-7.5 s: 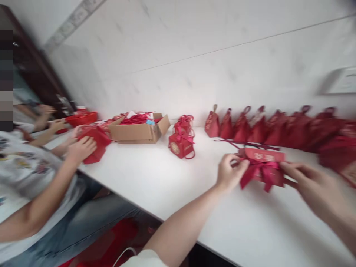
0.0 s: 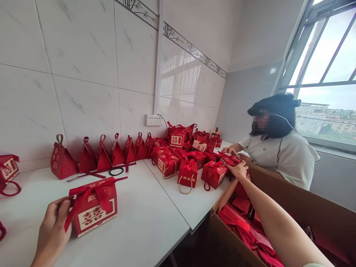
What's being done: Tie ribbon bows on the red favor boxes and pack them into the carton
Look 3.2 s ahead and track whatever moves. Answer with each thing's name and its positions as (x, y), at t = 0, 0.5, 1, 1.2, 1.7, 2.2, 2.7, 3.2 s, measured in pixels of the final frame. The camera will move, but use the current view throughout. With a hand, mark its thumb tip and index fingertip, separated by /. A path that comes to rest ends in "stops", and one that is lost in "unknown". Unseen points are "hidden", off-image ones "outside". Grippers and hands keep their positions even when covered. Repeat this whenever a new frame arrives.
red favor box with ribbon bow and cream label: (232, 161) (224, 160) hidden hidden hidden hidden hidden hidden
red favor box with ribbon bow and cream label: (95, 205) (95, 209) (98, 210) (97, 210) (113, 198) (108, 201) (103, 205) (104, 208)
left hand: (67, 202)/(69, 203) (66, 202)/(71, 204) (67, 205)/(73, 207) (70, 205)/(76, 203) (89, 206)/(89, 195) (82, 208)/(85, 201) (94, 206)/(86, 190) (102, 211)/(92, 185)

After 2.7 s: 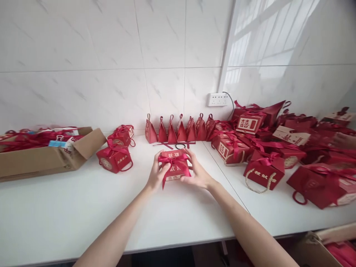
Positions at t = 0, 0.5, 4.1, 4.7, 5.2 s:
red favor box with ribbon bow and cream label: (175, 165) (176, 168) (162, 183) (103, 224) (76, 207)
left hand: (169, 164)/(164, 151) (175, 169)/(167, 149) (126, 174)/(137, 166) (90, 229)/(84, 209) (143, 210)/(145, 195)
right hand: (180, 178)/(183, 149) (184, 159)/(188, 164) (177, 211)/(174, 162) outside/(124, 222) (164, 222)/(163, 222)

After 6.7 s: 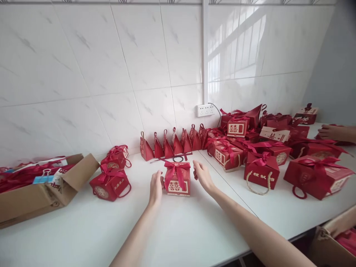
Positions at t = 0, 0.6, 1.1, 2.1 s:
left hand: (158, 169)/(161, 173) (171, 173)/(167, 175) (166, 175)/(164, 186) (175, 177)/(166, 163)
right hand: (192, 158)/(194, 169) (189, 170)/(195, 174) (189, 168)/(196, 175) (186, 190)/(184, 160)

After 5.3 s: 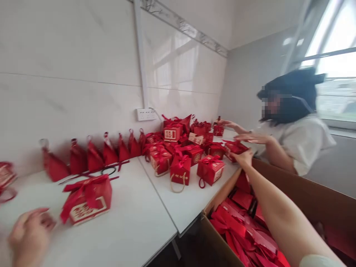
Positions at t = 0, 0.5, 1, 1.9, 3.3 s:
red favor box with ribbon bow and cream label: (236, 151) (212, 170) (212, 170) hidden hidden
red favor box with ribbon bow and cream label: (89, 200) (89, 200) (89, 200) (87, 206) (81, 210)

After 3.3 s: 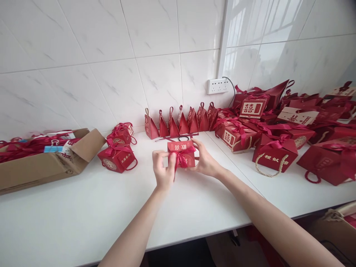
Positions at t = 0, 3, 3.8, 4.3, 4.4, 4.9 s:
red hexagonal favor box with round gold emblem: (117, 157) (117, 157) (116, 160) (140, 154) (158, 149) (178, 154)
left hand: (178, 156)/(176, 159) (183, 170)/(188, 169) (126, 152)/(106, 150) (150, 160)/(133, 144) (158, 159)/(139, 142) (178, 167)/(163, 142)
right hand: (185, 170)/(190, 138) (280, 193)/(272, 181) (181, 155)/(180, 158) (182, 155)/(180, 157) (183, 150)/(182, 153) (184, 142)/(182, 139)

